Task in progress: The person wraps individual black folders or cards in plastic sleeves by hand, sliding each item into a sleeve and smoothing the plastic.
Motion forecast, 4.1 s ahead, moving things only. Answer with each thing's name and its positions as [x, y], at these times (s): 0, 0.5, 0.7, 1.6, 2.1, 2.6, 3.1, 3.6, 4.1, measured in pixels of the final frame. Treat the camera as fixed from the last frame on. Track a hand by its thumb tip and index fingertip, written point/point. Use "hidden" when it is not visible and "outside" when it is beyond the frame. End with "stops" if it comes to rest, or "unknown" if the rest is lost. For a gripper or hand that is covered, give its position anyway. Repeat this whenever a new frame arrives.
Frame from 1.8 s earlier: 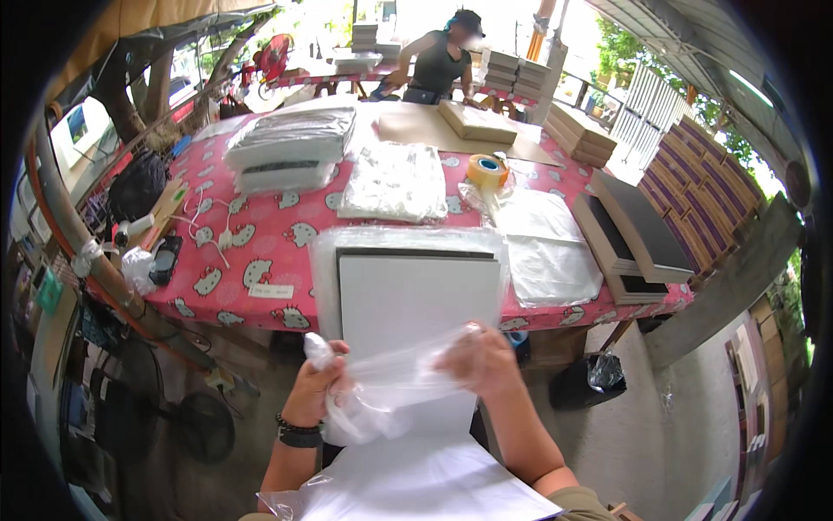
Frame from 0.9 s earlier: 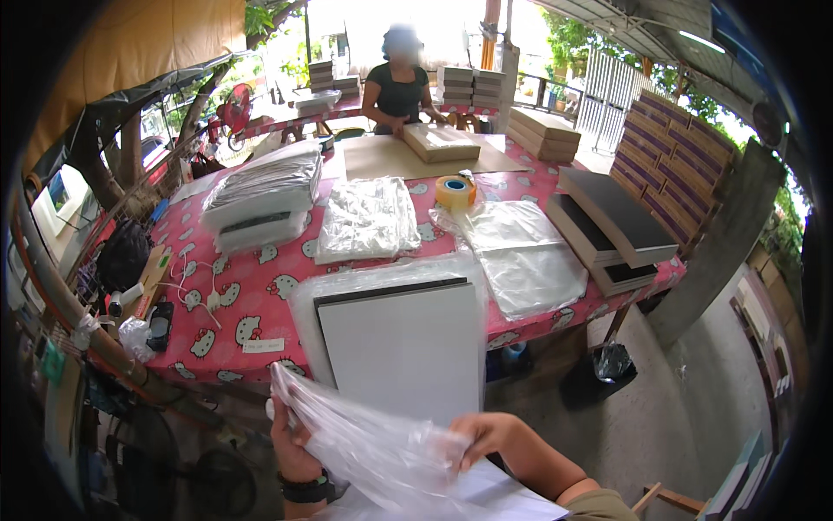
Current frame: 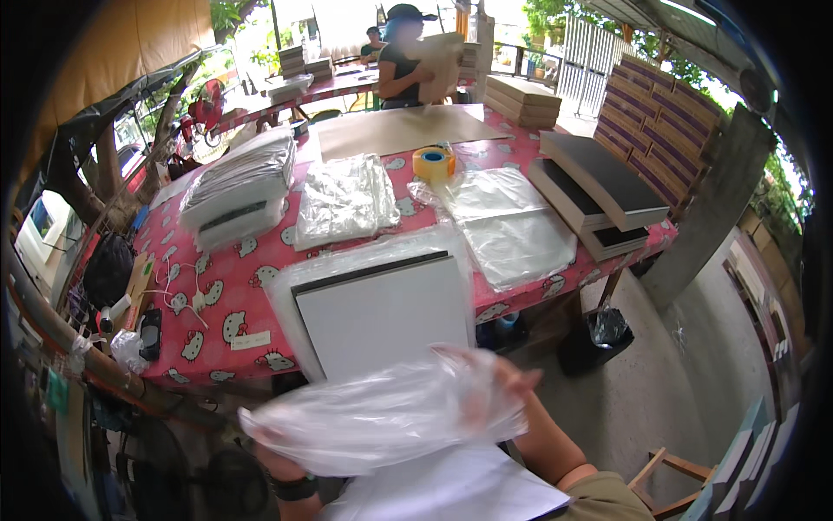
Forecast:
bunch of clear plastic sleeves: [254, 422] [283, 424] [305, 413] [323, 444] [324, 445] [295, 438] [317, 398] [338, 397] [341, 387]
clear plastic sleeve: [384, 417] [388, 400] [377, 330] [391, 365] [431, 510] [427, 501] stops
black and white card: [387, 326] [387, 326] [387, 326] [394, 368] [432, 510] [422, 502] stops
left hand: [252, 432]/[273, 418] [284, 396]/[283, 369] [283, 345]/[272, 312] [323, 426]/[322, 418] [342, 475]/[345, 468] [279, 418]/[281, 411] [315, 391]/[326, 323] [344, 373]/[345, 364] [346, 365]/[347, 362]
right hand: [521, 381]/[455, 374] [510, 398]/[465, 379] [465, 317]/[455, 290] [490, 374]/[479, 368] [491, 432]/[484, 431] [495, 438]/[466, 443] [387, 401]/[384, 389] [370, 362]/[371, 350] [364, 353]/[368, 358]

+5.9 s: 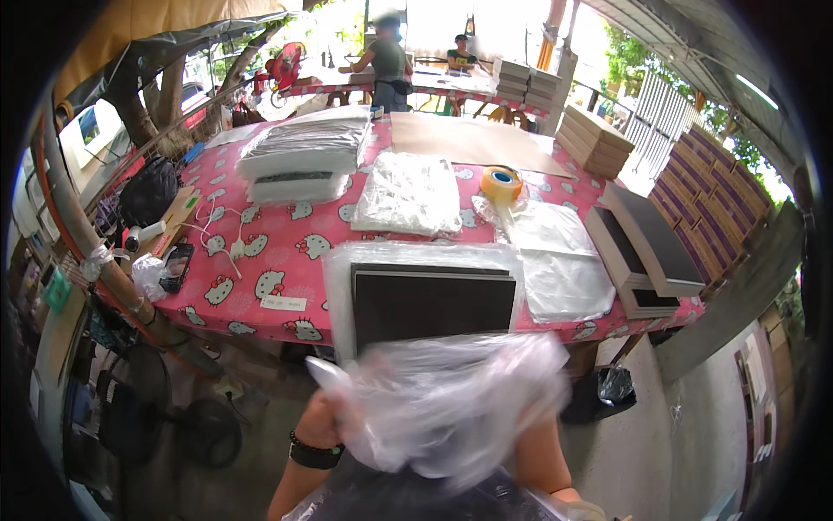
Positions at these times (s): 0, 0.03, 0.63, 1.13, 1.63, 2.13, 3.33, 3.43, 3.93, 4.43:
bunch of clear plastic sleeves: [341, 388] [360, 392] [356, 397] [347, 387] [345, 402] [316, 398] [364, 378] [377, 377] [409, 383] [420, 389]
clear plastic sleeve: [449, 401] [467, 404] [492, 392] [451, 329] [484, 358] [522, 397] [435, 510] [441, 501] stops
black and white card: [432, 319] [432, 319] [432, 319] [434, 369] [445, 383] [472, 405] [435, 510] [441, 501] stops
left hand: [327, 397]/[356, 391] [339, 422]/[367, 409] [328, 428]/[351, 424] [346, 302]/[343, 265] [333, 326]/[337, 291] [317, 342]/[318, 335] [345, 348]/[372, 305] [361, 343]/[389, 303] [382, 341]/[402, 320] [403, 355]/[420, 336]
right hand: [506, 398]/[482, 386] [515, 390]/[487, 378] [575, 347]/[537, 327] [509, 309]/[511, 280] [519, 320]/[527, 285] [544, 358]/[534, 360] [438, 464]/[428, 452] [438, 438]/[435, 431] [437, 367]/[439, 359] [437, 354]/[438, 344]

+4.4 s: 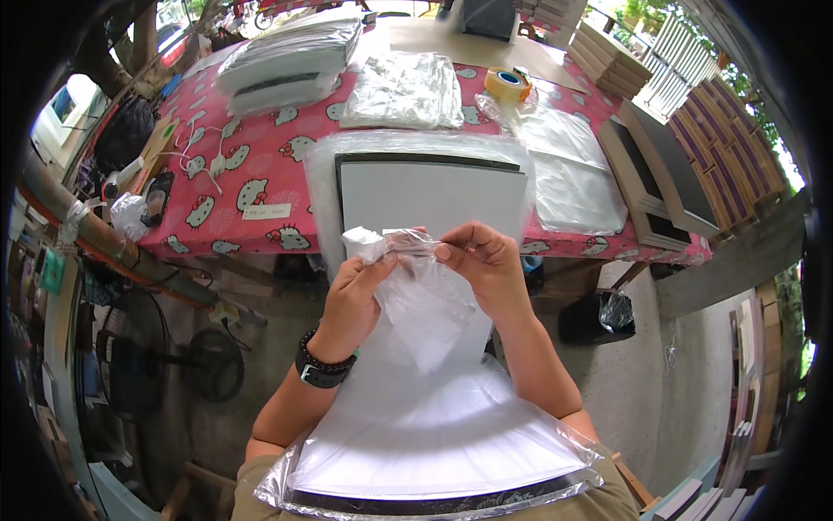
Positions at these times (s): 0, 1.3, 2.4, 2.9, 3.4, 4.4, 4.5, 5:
bunch of clear plastic sleeves: [416, 297] [327, 315] [249, 265] [336, 275] [299, 307] [347, 363] [351, 359] [328, 360]
clear plastic sleeve: hidden [440, 297] [396, 335] [438, 221] [428, 295] [434, 271] [434, 269] [423, 443]
black and white card: [432, 234] [432, 234] [432, 234] [435, 253] [425, 302] [430, 285] [432, 281] [422, 443]
left hand: [396, 256]/[417, 234] [314, 256]/[315, 254] [249, 274]/[286, 255] [334, 203]/[340, 160] [311, 250]/[320, 254] [329, 308]/[324, 311] [328, 303]/[324, 308] [341, 365]/[344, 360]
right hand: [437, 256]/[438, 244] [568, 234]/[547, 249] [504, 371]/[481, 352] [522, 216]/[533, 179] [535, 255]/[524, 247] [499, 324]/[494, 314] [494, 327]/[489, 319] [487, 357]/[489, 352]

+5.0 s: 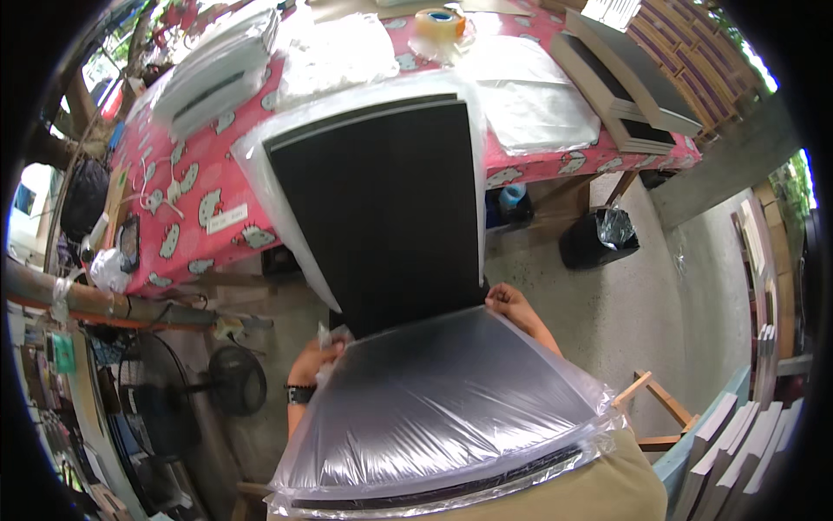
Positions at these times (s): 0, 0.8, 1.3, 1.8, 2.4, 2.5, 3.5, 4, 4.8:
bunch of clear plastic sleeves: [328, 344] [335, 324] [195, 370] [299, 272] [334, 288] [337, 289] [343, 285] [341, 287] [239, 295]
clear plastic sleeve: [436, 406] [432, 423] [416, 431] [405, 418] stops
black and white card: [436, 406] [434, 424] [420, 431] [405, 418] stops
left hand: [341, 346]/[344, 340] [337, 324]/[333, 326] [90, 349]/[86, 342] [318, 220]/[340, 168] [356, 227]/[351, 191] [358, 232]/[358, 201] [355, 223]/[364, 236] [363, 225]/[371, 235] [164, 300]/[171, 292]
right hand: [487, 302]/[488, 296] [459, 350]/[440, 342] [447, 379]/[410, 370] [357, 237]/[355, 218] [374, 241]/[378, 221] [380, 236]/[386, 223] [384, 217]/[395, 218] [390, 214]/[398, 222] [630, 151]/[620, 156]

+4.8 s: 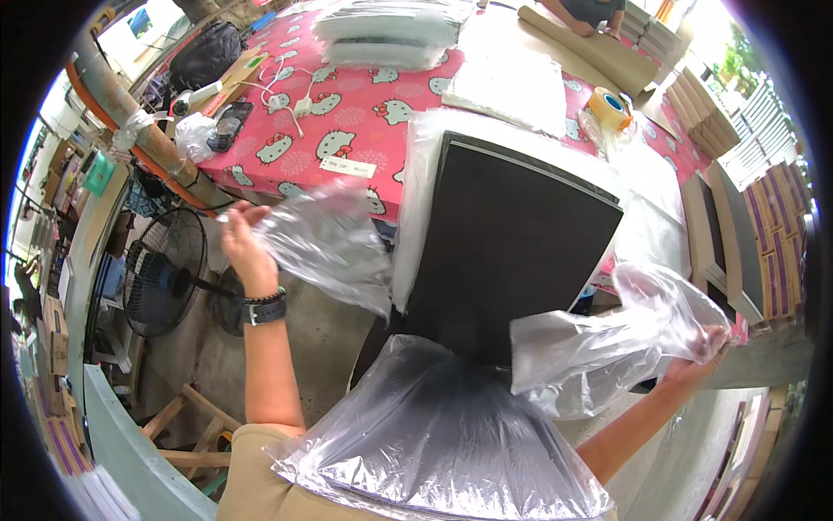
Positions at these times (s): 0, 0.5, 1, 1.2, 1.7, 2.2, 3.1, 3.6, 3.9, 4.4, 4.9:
bunch of clear plastic sleeves: [325, 245] [400, 268] [383, 339] [386, 321] [367, 310] [379, 290] [361, 308] [341, 260] [447, 276] [470, 289] [478, 288]
clear plastic sleeve: [612, 341] [499, 369] [492, 349] [504, 362] [494, 286] [530, 275] [456, 411] [438, 428] [466, 431] stops
black and white card: [501, 250] [501, 250] [501, 250] [501, 250] [501, 250] [497, 299] [457, 412] [438, 428] [466, 431] stops
left hand: [248, 203]/[259, 199] [458, 352]/[466, 353] [350, 289]/[384, 297] [377, 279]/[410, 280] [405, 202]/[415, 178] [423, 206]/[432, 175] [396, 328]/[391, 319] [363, 202]/[381, 197] [466, 222]/[507, 209] [504, 266]/[510, 246] [499, 252]/[493, 268]
right hand: [709, 319]/[700, 318] [555, 380]/[553, 376] [588, 405]/[560, 383] [563, 448]/[535, 433] [615, 310]/[614, 290] [642, 290]/[648, 265] [529, 358]/[532, 354] [547, 445]/[498, 422] [487, 355]/[485, 343] [516, 275]/[515, 274] [521, 269]/[520, 278]

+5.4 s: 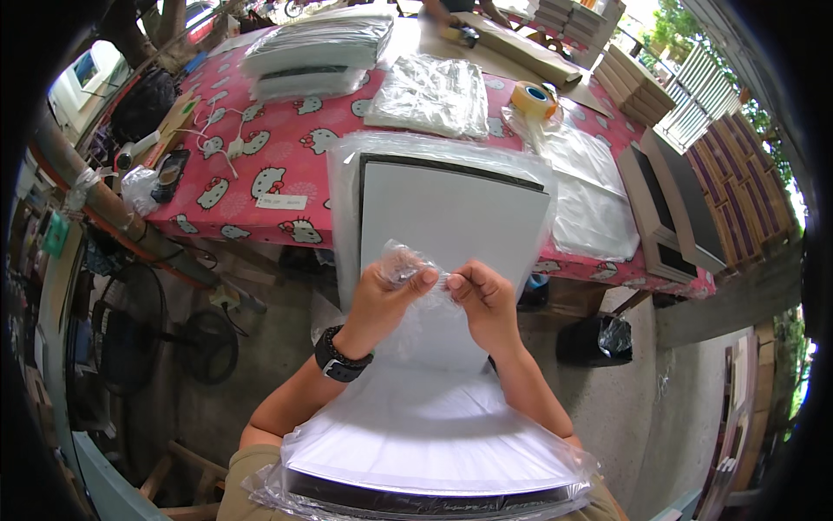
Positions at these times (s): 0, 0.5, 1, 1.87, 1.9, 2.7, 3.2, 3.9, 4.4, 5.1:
bunch of clear plastic sleeves: [419, 306] [422, 306] [427, 305] [432, 336] [384, 336] [453, 221] [460, 229] [438, 276] [419, 369] [407, 443]
black and white card: [445, 254] [445, 254] [445, 254] [445, 254] [445, 254] [444, 262] [447, 281] [436, 276] [418, 368] [406, 440]
left hand: [432, 273]/[430, 274] [417, 272]/[416, 282] [372, 265]/[353, 233] [247, 309]/[282, 293] [236, 296]/[268, 272] [348, 181]/[360, 157] [334, 192]/[345, 183] [345, 317]/[344, 309] [336, 361]/[343, 350] [339, 341]/[336, 343]
right hand: [448, 279]/[450, 287] [453, 274]/[454, 285] [520, 256]/[506, 274] [561, 311]/[519, 289] [531, 328]/[489, 311] [542, 238]/[551, 206] [571, 233]/[569, 229] [506, 342]/[501, 339] [504, 379]/[500, 373] [489, 350]/[488, 345]

